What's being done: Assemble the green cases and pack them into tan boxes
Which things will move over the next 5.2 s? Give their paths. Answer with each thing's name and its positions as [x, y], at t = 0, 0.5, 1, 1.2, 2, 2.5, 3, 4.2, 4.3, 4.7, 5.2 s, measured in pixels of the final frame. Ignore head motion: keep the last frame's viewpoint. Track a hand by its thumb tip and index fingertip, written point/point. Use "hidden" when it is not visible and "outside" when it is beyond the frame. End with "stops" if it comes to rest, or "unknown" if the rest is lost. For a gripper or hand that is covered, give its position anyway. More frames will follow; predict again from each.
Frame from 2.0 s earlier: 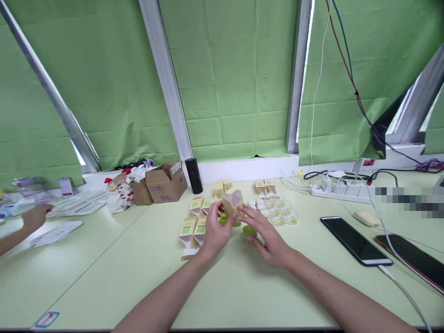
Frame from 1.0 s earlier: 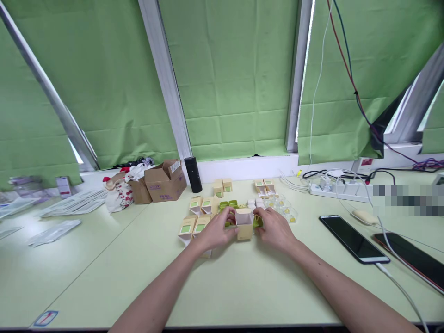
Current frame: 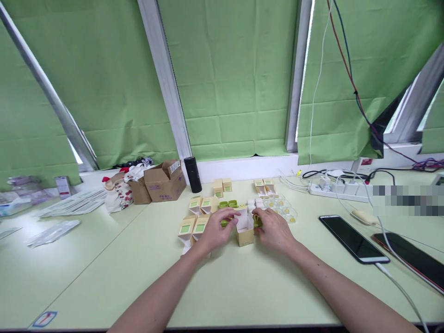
green case with clear cover: [257, 221] [256, 221] [257, 221] [257, 221] [251, 209] [248, 213] [246, 219] [244, 228] stops
left hand: [237, 218]/[241, 217] [239, 217]/[237, 212] [233, 227]/[236, 209] [232, 228]/[236, 209] [232, 229]/[237, 209] stops
right hand: [260, 229]/[254, 216] [260, 229]/[254, 217] [260, 229]/[254, 217] [261, 230]/[254, 218] [254, 213]/[254, 200] [253, 216]/[251, 203] [251, 222]/[247, 209] [248, 223]/[244, 226] stops

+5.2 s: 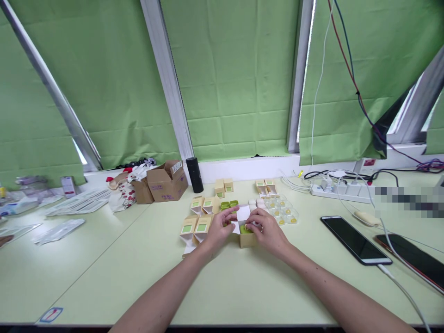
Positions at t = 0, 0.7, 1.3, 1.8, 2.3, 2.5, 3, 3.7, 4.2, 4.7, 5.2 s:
left hand: [237, 228]/[241, 208] [237, 226]/[240, 208] [240, 222]/[240, 209] [246, 222]/[240, 211] [247, 224]/[240, 211] [246, 224]/[240, 211] [246, 224]/[240, 210] [245, 224]/[240, 210] [245, 223]/[236, 211] [247, 225]/[241, 218] [247, 226]/[242, 223]
right hand: [249, 224]/[244, 228] [260, 216]/[254, 214] [256, 216]/[255, 211] [256, 218]/[254, 211] [257, 221]/[254, 211] [257, 222]/[254, 211] [250, 221]/[252, 212] [247, 224]/[250, 213] [247, 226]/[249, 213] [248, 225]/[250, 213] [254, 221]/[251, 215]

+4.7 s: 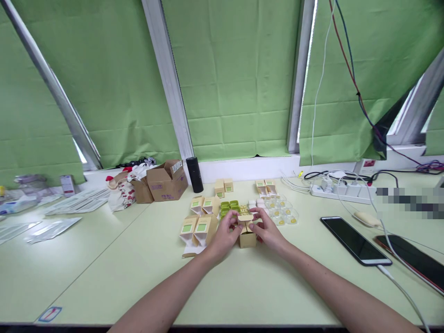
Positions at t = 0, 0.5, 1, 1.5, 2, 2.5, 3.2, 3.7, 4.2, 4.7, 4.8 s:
left hand: [247, 224]/[242, 218] [247, 226]/[242, 223] [240, 222]/[243, 220] [244, 222]/[244, 220] [245, 225]/[244, 220] [246, 226]/[245, 220] [246, 226]/[245, 218] [240, 219]/[239, 215] [236, 218]/[237, 216] stops
right hand: [249, 225]/[250, 213] [254, 221]/[251, 215] [253, 225]/[252, 224] [254, 230]/[253, 229] [253, 232]/[253, 233] [253, 226]/[252, 220] [253, 233]/[250, 219] [259, 228]/[253, 213] [261, 230]/[252, 212] [266, 228]/[259, 218] [264, 232]/[259, 224]

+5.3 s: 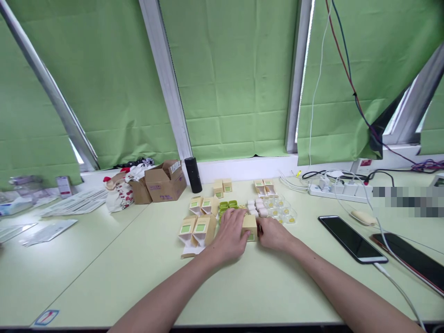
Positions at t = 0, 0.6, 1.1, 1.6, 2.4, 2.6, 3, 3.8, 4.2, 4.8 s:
tan cardboard box with green label: [250, 228] [243, 211] [229, 189] [229, 189] hidden hidden hidden [227, 190] stops
left hand: [247, 232]/[250, 212] [240, 213]/[246, 198] [227, 189]/[229, 182] [231, 196]/[233, 187] [236, 202]/[234, 194] [236, 200]/[234, 193] [237, 198]/[234, 191] [237, 219]/[241, 214] [229, 226]/[231, 230] [232, 227]/[234, 233]

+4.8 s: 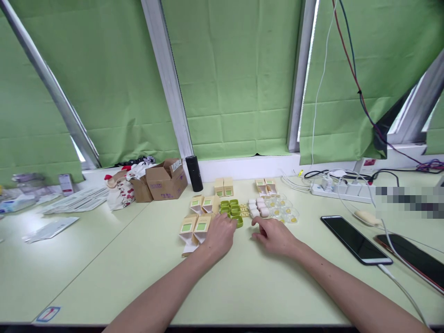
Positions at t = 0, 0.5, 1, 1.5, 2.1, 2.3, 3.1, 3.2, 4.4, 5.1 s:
green plastic case base: [238, 221] [239, 223] [248, 220] [251, 218] stops
left hand: [233, 226]/[236, 232] [234, 226]/[235, 234] [243, 229]/[246, 232] [244, 225]/[244, 215] [243, 226]/[247, 212] [243, 226]/[248, 213] [241, 222]/[244, 211] [242, 223]/[245, 211] [239, 219]/[241, 218] [238, 220]/[241, 220]
right hand: [257, 235]/[253, 228] [257, 233]/[251, 221] [257, 229]/[249, 210] [258, 224]/[251, 208] [255, 226]/[250, 212] [254, 226]/[250, 212] [255, 223]/[253, 212] [255, 222]/[253, 212] [253, 226]/[250, 211] [253, 225]/[250, 213]

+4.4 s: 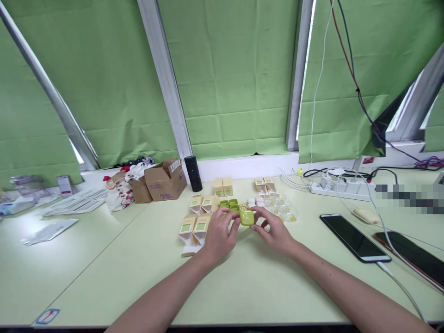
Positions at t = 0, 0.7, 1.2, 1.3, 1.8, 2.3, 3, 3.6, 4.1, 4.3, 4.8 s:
green plastic case base: [247, 217] [248, 216] [248, 219] [249, 222] [243, 219] [238, 211] stops
left hand: [238, 219]/[240, 218] [237, 220]/[240, 219] [242, 225]/[243, 212] [244, 228]/[247, 211] [242, 226]/[247, 212] [240, 219]/[235, 204] stops
right hand: [252, 226]/[249, 211] [252, 225]/[248, 212] [252, 219]/[249, 218] [251, 219]/[248, 219] [253, 218]/[249, 217] [257, 224]/[249, 222] [252, 225]/[248, 225] [255, 223]/[249, 225] [256, 229]/[250, 228] [253, 233]/[250, 234] [252, 224]/[246, 227]

